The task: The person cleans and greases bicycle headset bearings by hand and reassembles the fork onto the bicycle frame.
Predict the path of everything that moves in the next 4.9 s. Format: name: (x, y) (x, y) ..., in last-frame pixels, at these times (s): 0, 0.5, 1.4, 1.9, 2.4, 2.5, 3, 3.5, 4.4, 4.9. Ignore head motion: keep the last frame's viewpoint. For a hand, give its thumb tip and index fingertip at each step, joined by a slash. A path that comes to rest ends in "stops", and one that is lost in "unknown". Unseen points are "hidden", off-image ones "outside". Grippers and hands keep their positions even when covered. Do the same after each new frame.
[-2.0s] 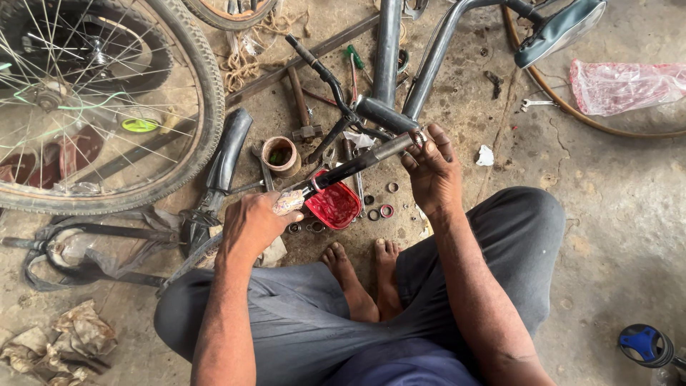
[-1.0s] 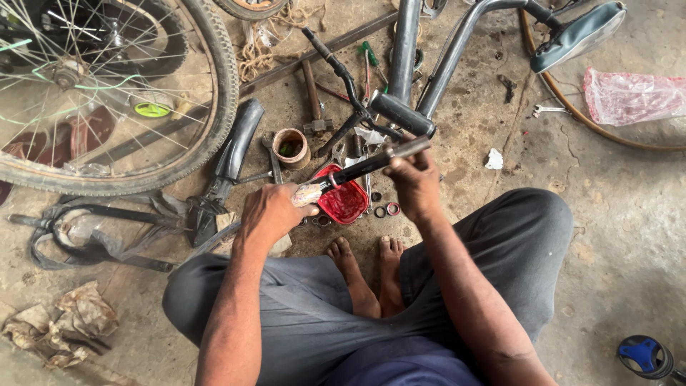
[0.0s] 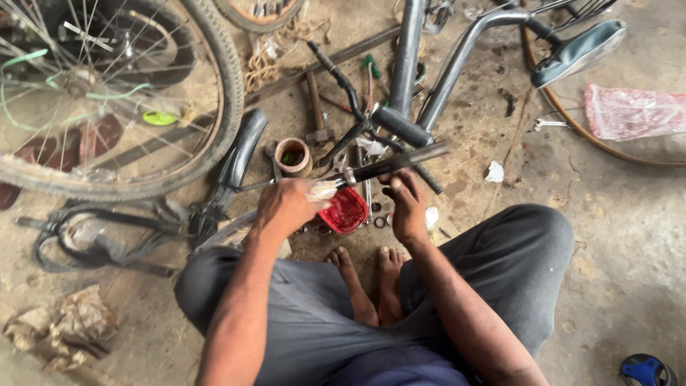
bicycle fork with wrapped blades: (320, 190) (285, 139) (313, 143) (331, 140) (337, 140) (339, 136) (372, 132) (387, 137) stops
dark grey bicycle frame with saddle: (444, 75) (452, 60) (457, 71) stops
caged ball bearing ring: (349, 177) (317, 130) (339, 141) (357, 139) (365, 141) (366, 138) (399, 137) (414, 142) stops
left hand: (330, 205)/(316, 191) (286, 157)/(276, 134) (305, 151)/(296, 144) (315, 143)/(323, 134) (322, 143)/(331, 129) (320, 139)/(331, 129) (354, 126)/(356, 129) (371, 132)/(370, 135) (373, 123)/(372, 131) (375, 128)/(374, 132)
right hand: (396, 184)/(390, 173) (401, 131)/(403, 102) (482, 157)/(473, 125) (481, 160)/(470, 124) (481, 157)/(470, 123) (480, 156)/(469, 124) stops

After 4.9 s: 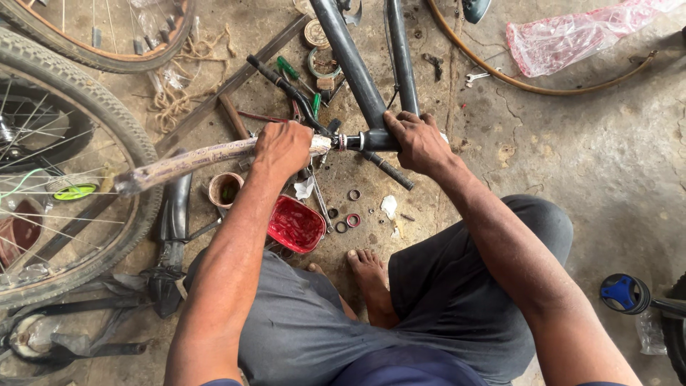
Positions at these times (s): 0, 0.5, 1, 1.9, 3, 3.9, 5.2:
bicycle fork with wrapped blades: (314, 145) (316, 144) (318, 144) (318, 143) (334, 131) (366, 165) (414, 121)
dark grey bicycle frame with saddle: (350, 62) (353, 64) (355, 62) (353, 64) (340, 35) (371, 38) (446, 32)
caged ball bearing ring: (342, 142) (344, 142) (345, 142) (343, 142) (358, 131) (398, 158) hidden
black handlebar with brake levers: (322, 129) (322, 129) (322, 129) (322, 129) (322, 129) (393, 101) (453, 117)
left hand: (294, 141)/(294, 146) (292, 137)/(295, 144) (297, 143)/(297, 149) (294, 138)/(292, 146) (320, 139)/(319, 129) (352, 168)/(358, 152) (390, 127)/(390, 122)
right hand: (404, 140)/(384, 110) (412, 141)/(410, 106) (436, 133)/(426, 129) (435, 135)/(426, 132) (423, 133)/(401, 131) (473, 63)/(444, 63) outside

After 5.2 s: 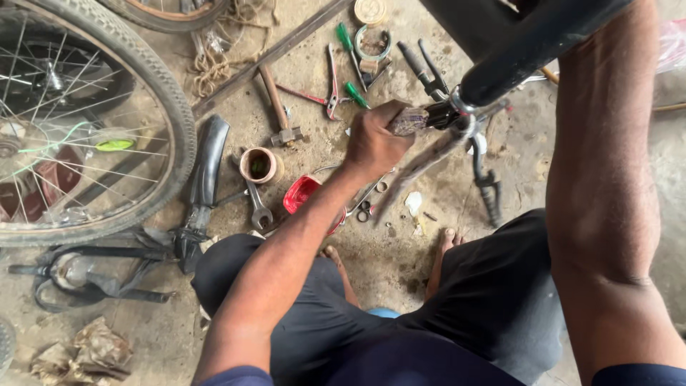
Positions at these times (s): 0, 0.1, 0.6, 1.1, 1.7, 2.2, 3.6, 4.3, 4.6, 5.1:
bicycle fork with wrapped blades: (437, 120) (446, 123) (424, 119) (408, 119) (405, 113) (406, 117) (386, 107) (381, 124) stops
dark grey bicycle frame with saddle: (493, 27) (497, 30) (443, 31) (421, 27) (419, 33) (429, 41) (382, 18) (380, 39) (381, 42) (382, 48)
black handlebar with brake levers: (473, 137) (477, 144) (465, 128) (445, 132) stops
left hand: (412, 122)/(412, 117) (428, 129)/(423, 130) (401, 129)/(403, 129) (386, 124)/(384, 129) (383, 114)/(385, 111) (383, 116)/(387, 109) (378, 108)/(368, 85) (390, 93)/(374, 95) stops
right hand: outside outside (459, 7)/(458, 16) (424, 8)/(424, 14) (419, 17)/(419, 23) (418, 15)/(420, 21) (375, 10)/(384, 18) (425, 82)/(423, 93) (402, 207)/(393, 192) (391, 196)/(388, 195)

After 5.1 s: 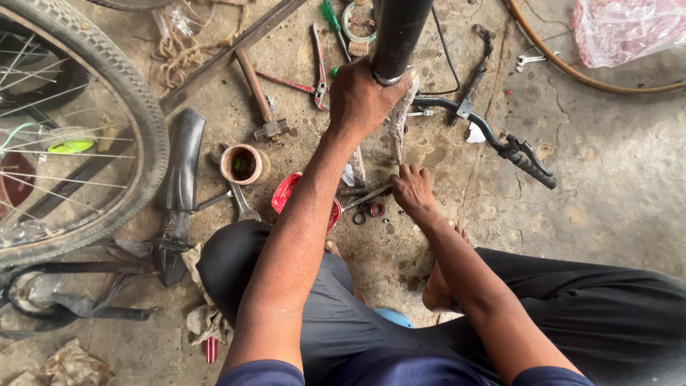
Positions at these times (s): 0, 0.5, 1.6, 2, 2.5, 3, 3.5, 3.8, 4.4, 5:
bicycle fork with wrapped blades: (399, 109) (402, 117) (401, 111) (409, 117) (407, 119) (415, 127) (421, 126) (409, 123) (412, 130) (410, 130)
dark grey bicycle frame with saddle: (399, 21) (406, 28) outside outside outside outside outside outside outside outside
caged ball bearing ring: (387, 187) (387, 187) (418, 91) outside outside (449, 6) (469, 15) (403, 15) (424, 29) outside
long silver spanner: (368, 197) (356, 235) (332, 267) stops
left hand: (411, 77)/(391, 82) (414, 77)/(395, 79) (418, 75)/(398, 76) (427, 78)/(407, 76) (431, 82)/(410, 80) (435, 92)/(416, 84) (439, 99)/(420, 89) (421, 91)/(398, 85) (425, 105)/(407, 94) (426, 98)/(406, 87)
right hand: (396, 184)/(393, 184) (380, 247)/(377, 241) (457, 129)/(463, 113) outside (450, 4)/outside (472, 24)/outside (495, 24)/outside (435, 27)/outside (451, 47)/outside (483, 48)/outside

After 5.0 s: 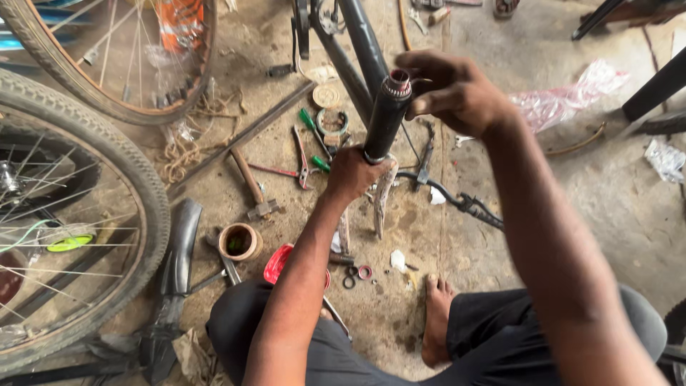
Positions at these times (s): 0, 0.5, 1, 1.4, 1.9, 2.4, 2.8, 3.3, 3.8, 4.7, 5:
dark grey bicycle frame with saddle: (361, 48) (387, 130) (373, 62) (375, 42) (368, 19) (369, 24) (370, 23) (373, 25) (372, 26) (367, 24) (364, 25)
caged ball bearing ring: (397, 89) (401, 88) (405, 88) (409, 85) (411, 84) (412, 90) (415, 87) (417, 88) (416, 87) stops
threaded headset race with red grease: (364, 272) (367, 272) (371, 244) (378, 204) (397, 76) (400, 80) (400, 77) (397, 79) (393, 78) (386, 79) (388, 80)
left hand: (391, 163)/(375, 160) (393, 164)/(378, 165) (396, 162)/(383, 160) stops
right hand: (419, 108)/(400, 78) (378, 288)/(375, 278) (370, 280)/(370, 266) (445, 159)/(446, 170) (408, 86)/(383, 72) (413, 81)/(394, 76) (416, 82)/(388, 78) (410, 81)/(415, 76) (406, 84)/(397, 80) (391, 78)/(382, 67) (389, 76)/(382, 66)

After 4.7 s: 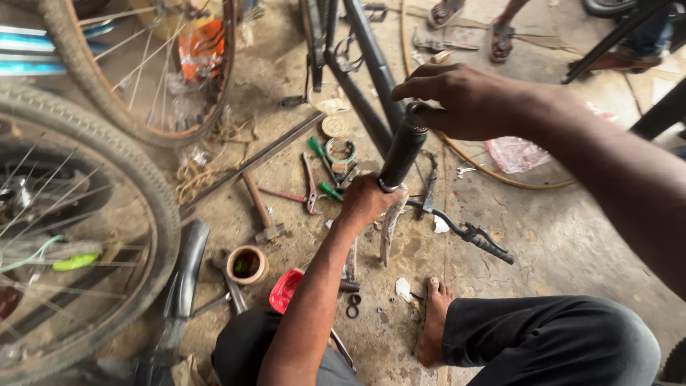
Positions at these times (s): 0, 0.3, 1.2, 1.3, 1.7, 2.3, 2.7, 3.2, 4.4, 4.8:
bicycle fork with wrapped blades: (392, 212) (390, 213) (380, 208) (377, 209) (392, 206) (392, 206) (392, 206) (392, 206) (379, 209) (376, 211)
caged ball bearing ring: (415, 125) (414, 126) (413, 116) (410, 117) (400, 125) (401, 125) (398, 124) (399, 127) (430, 122) (406, 124)
threaded headset race with red grease: (417, 113) (416, 114) (414, 107) (411, 108) (404, 116) (406, 116) (404, 114) (404, 115) (423, 108) (403, 107)
left hand: (400, 191)/(387, 192) (399, 192)/(387, 191) (397, 191)/(378, 185) (392, 192)/(367, 180) (408, 157)/(378, 104) (402, 153)/(381, 114) (397, 155)/(376, 119) (342, 169)/(349, 162) (397, 195)/(386, 197) (391, 195)/(380, 198)
right hand: (406, 114)/(396, 104) (404, 113)/(396, 104) (425, 110)/(413, 96) (420, 110)/(410, 98) (418, 116)/(407, 105) (417, 117)/(406, 105) (415, 117)/(406, 104) (405, 125)/(396, 111) (431, 109)/(442, 109) (405, 119)/(404, 107)

